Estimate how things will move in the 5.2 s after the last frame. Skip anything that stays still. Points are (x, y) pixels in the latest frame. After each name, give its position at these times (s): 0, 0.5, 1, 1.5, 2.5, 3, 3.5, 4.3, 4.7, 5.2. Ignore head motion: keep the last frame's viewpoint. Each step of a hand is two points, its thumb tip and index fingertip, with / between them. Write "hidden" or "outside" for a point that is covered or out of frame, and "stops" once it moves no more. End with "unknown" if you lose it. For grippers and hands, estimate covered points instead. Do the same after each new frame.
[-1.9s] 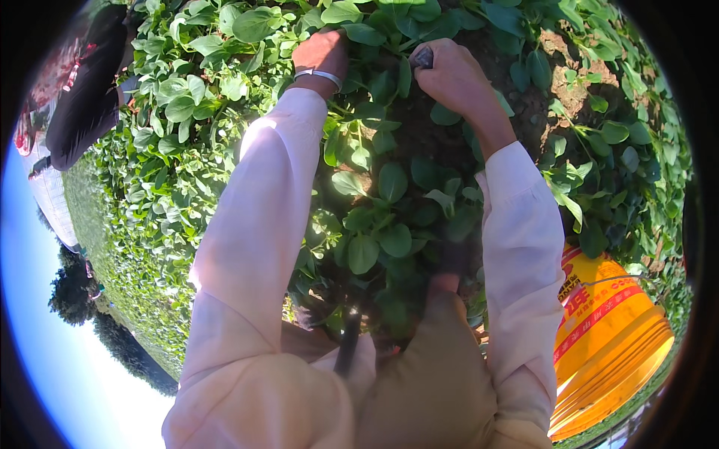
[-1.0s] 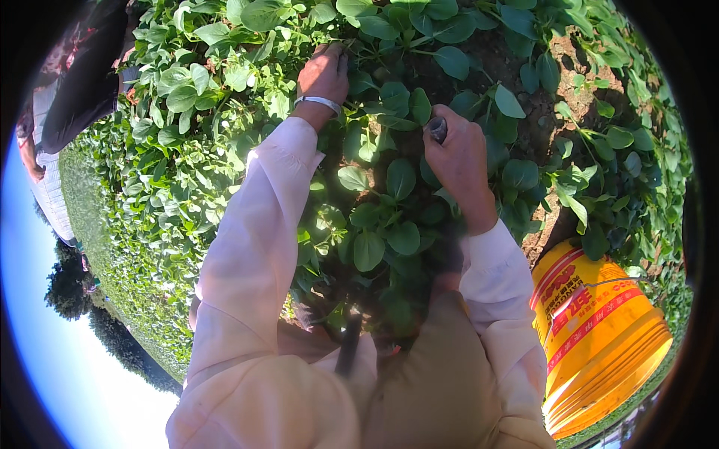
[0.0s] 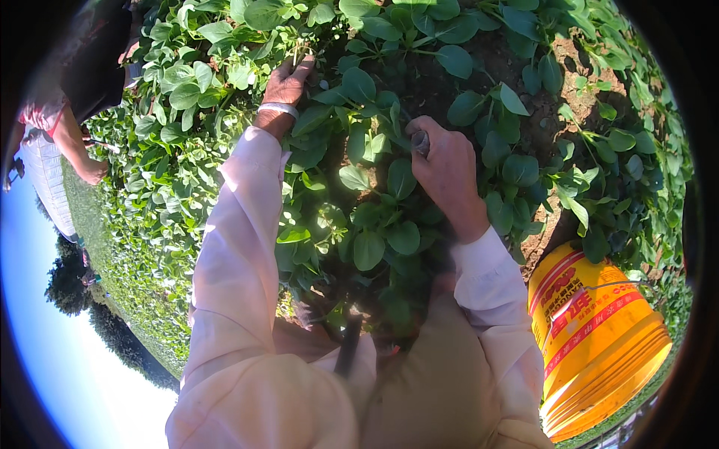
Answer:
small metal weeding hoe: (416, 137) (386, 111) (394, 73) (386, 65) (360, 60) (369, 62) (382, 59) (388, 61) (386, 95) (359, 63)
bunch of pale-stemmed weeds: (303, 52) (348, 60) (340, 52) (325, 45) (301, 36) (311, 40) (320, 45) (297, 33) (326, 76) (330, 47)
left hand: (310, 57)/(318, 69) (349, 75)/(340, 75) (352, 62)/(340, 66) (339, 40)/(333, 29) (308, 55)/(302, 47) (323, 39)/(322, 28) (315, 34)/(309, 38) (298, 51)/(291, 41) (315, 100)/(320, 85) (308, 65)/(302, 49)
right hand: (419, 146)/(418, 133) (388, 119)/(386, 105) (393, 83)/(391, 73) (383, 77)/(382, 66) (362, 72)/(358, 63) (368, 76)/(369, 66) (378, 70)/(374, 63) (383, 69)/(378, 65) (381, 105)/(377, 94) (349, 74)/(346, 67)

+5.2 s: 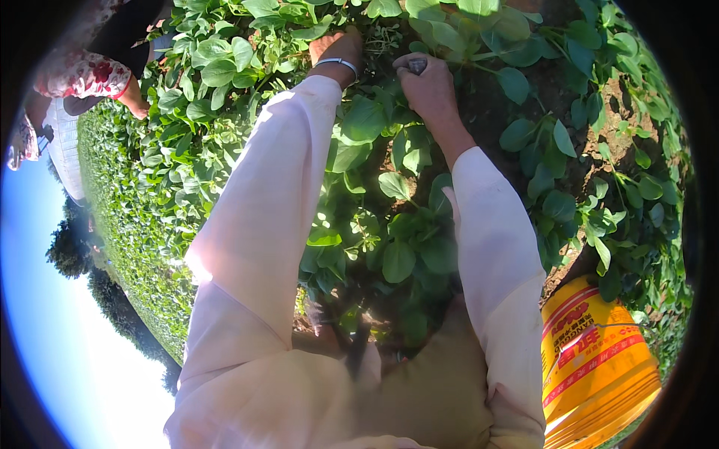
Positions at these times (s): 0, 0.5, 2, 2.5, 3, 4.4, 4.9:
small metal weeding hoe: (412, 65) (445, 113) (436, 143) (417, 180) (439, 107) (373, 91) (377, 90)
bunch of pale-stemmed weeds: (377, 43) (347, 54) (384, 78) (355, 71) (371, 78) (349, 68) (303, 65)
left hand: (353, 58)/(348, 40) (341, 74)/(326, 66) (388, 103)/(363, 89) (362, 85)/(354, 91) (372, 96)/(362, 93) (338, 88)/(340, 59) (305, 82)/(299, 76)
right hand: (400, 75)/(397, 67) (440, 122)/(439, 110) (437, 150)/(437, 139) (441, 218)/(433, 199) (457, 150)/(460, 138) (379, 104)/(376, 96) (384, 107)/(381, 96)

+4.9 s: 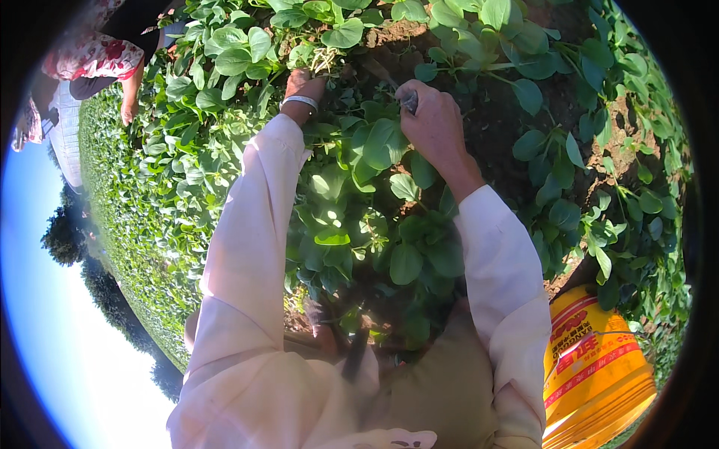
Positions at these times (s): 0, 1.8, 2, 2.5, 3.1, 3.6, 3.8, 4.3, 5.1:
small metal weeding hoe: (399, 92) (411, 134) (407, 126) (405, 104) (416, 70) (441, 134) (470, 181) (496, 189) (455, 157)
bunch of pale-stemmed weeds: (322, 61) (282, 102) (289, 90) (329, 35) (336, 41) (324, 80) (414, 10) outside hidden
left hand: (323, 78)/(316, 72) (286, 109)/(288, 105) (286, 104)/(293, 95) (337, 50)/(329, 51) (326, 55)/(336, 60) (311, 76)/(307, 69) outside outside (417, 193)/(420, 168)
right hand: (404, 109)/(403, 98) (430, 155)/(426, 143) (424, 152)/(421, 139) (415, 126)/(414, 114) (414, 82)/(413, 71) (453, 165)/(454, 155) (479, 215)/(482, 207) (498, 223)/(502, 216) (474, 197)/(474, 186)

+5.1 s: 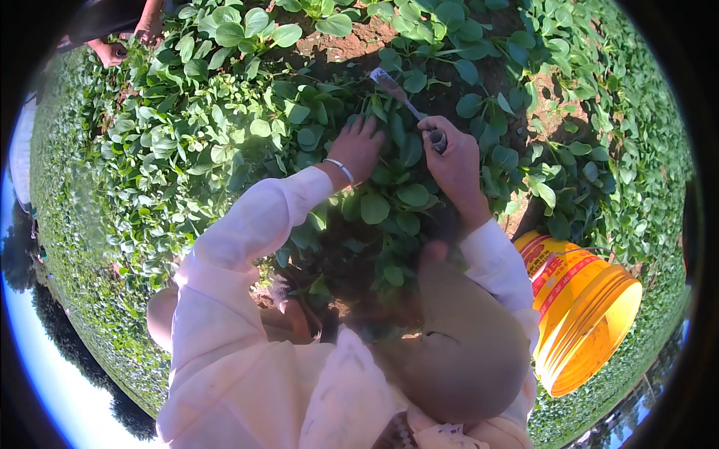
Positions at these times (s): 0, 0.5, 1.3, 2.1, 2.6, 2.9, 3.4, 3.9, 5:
small metal weeding hoe: (411, 109) (557, 90) (533, 90) (547, 125) stops
small tuft of green weeds: hidden hidden hidden hidden hidden hidden (564, 39) (557, 45) (541, 23)
left hand: (376, 155)/(378, 133) (367, 67)/(356, 68) (359, 88)/(355, 81) (350, 101)/(347, 89) (348, 97)/(349, 83) (350, 98)/(349, 85) (349, 98)/(346, 88) (350, 101)/(351, 94) (347, 106)/(347, 94)
right hand: (429, 137)/(429, 128) (552, 105)/(554, 99) (535, 106)/(534, 106) (559, 75)/(563, 67) (556, 64)/(556, 59) (553, 58)/(554, 59) (559, 39)/(555, 45) (554, 38)/(558, 52) (532, 20)/(532, 21)

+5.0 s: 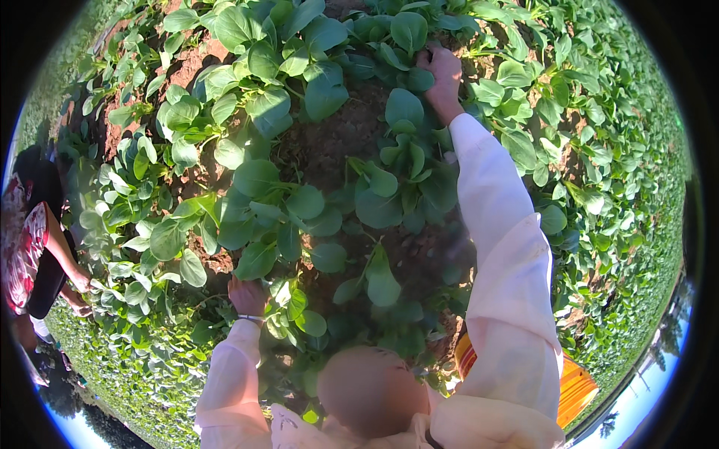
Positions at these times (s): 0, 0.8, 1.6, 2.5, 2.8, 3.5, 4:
small tuft of green weeds: (430, 47) (426, 33) (401, 32) (666, 219) (601, 396) hidden hidden
left hand: (259, 280)/(253, 268) (265, 282)/(257, 270) (264, 281)/(257, 270) (267, 265)/(255, 256) (266, 254)/(257, 250) (264, 258)/(253, 252) (270, 264)/(260, 258)
right hand: (415, 51)/(417, 50) (412, 37)/(417, 42) (390, 38)/(397, 29) (664, 212)/(664, 203) (597, 390)/(605, 387) (526, 295)/(520, 294) (476, 210)/(493, 203)

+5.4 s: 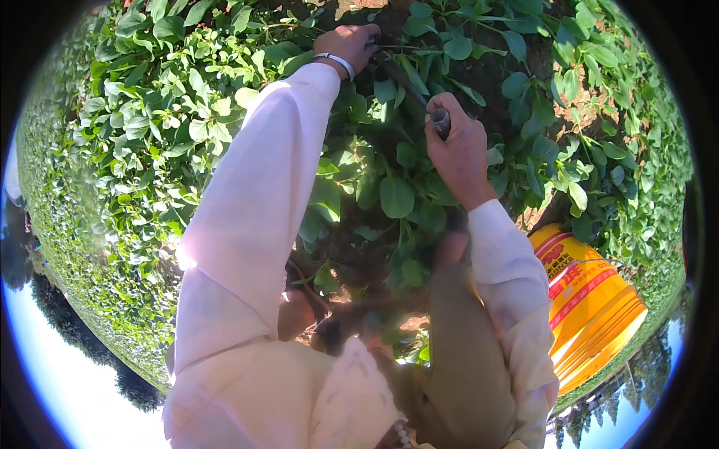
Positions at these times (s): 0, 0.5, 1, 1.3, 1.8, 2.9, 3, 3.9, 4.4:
small metal weeding hoe: (417, 97) (398, 92) (403, 89) (370, 86) (404, 111) (369, 124) (355, 119) (372, 123) (372, 130)
bunch of small-leaved weeds: (377, 43) (312, 17) (327, 21) (255, 13) (262, 41) (293, 91) (301, 86) (329, 94) (288, 106)
left hand: (372, 50)/(370, 31) (331, 37)/(319, 25) (308, 30)/(314, 22) outside (271, 36)/(269, 37) (290, 82)/(279, 71) (294, 82)/(283, 71) (321, 102)/(310, 91) (289, 112)/(280, 96)
right hand: (430, 127)/(437, 116) (409, 118)/(415, 105) (399, 99)/(404, 86) (378, 108)/(382, 96) (401, 122)/(403, 112) (370, 132)/(370, 120) (363, 126)/(363, 114) (379, 134)/(379, 119) (374, 143)/(373, 130)

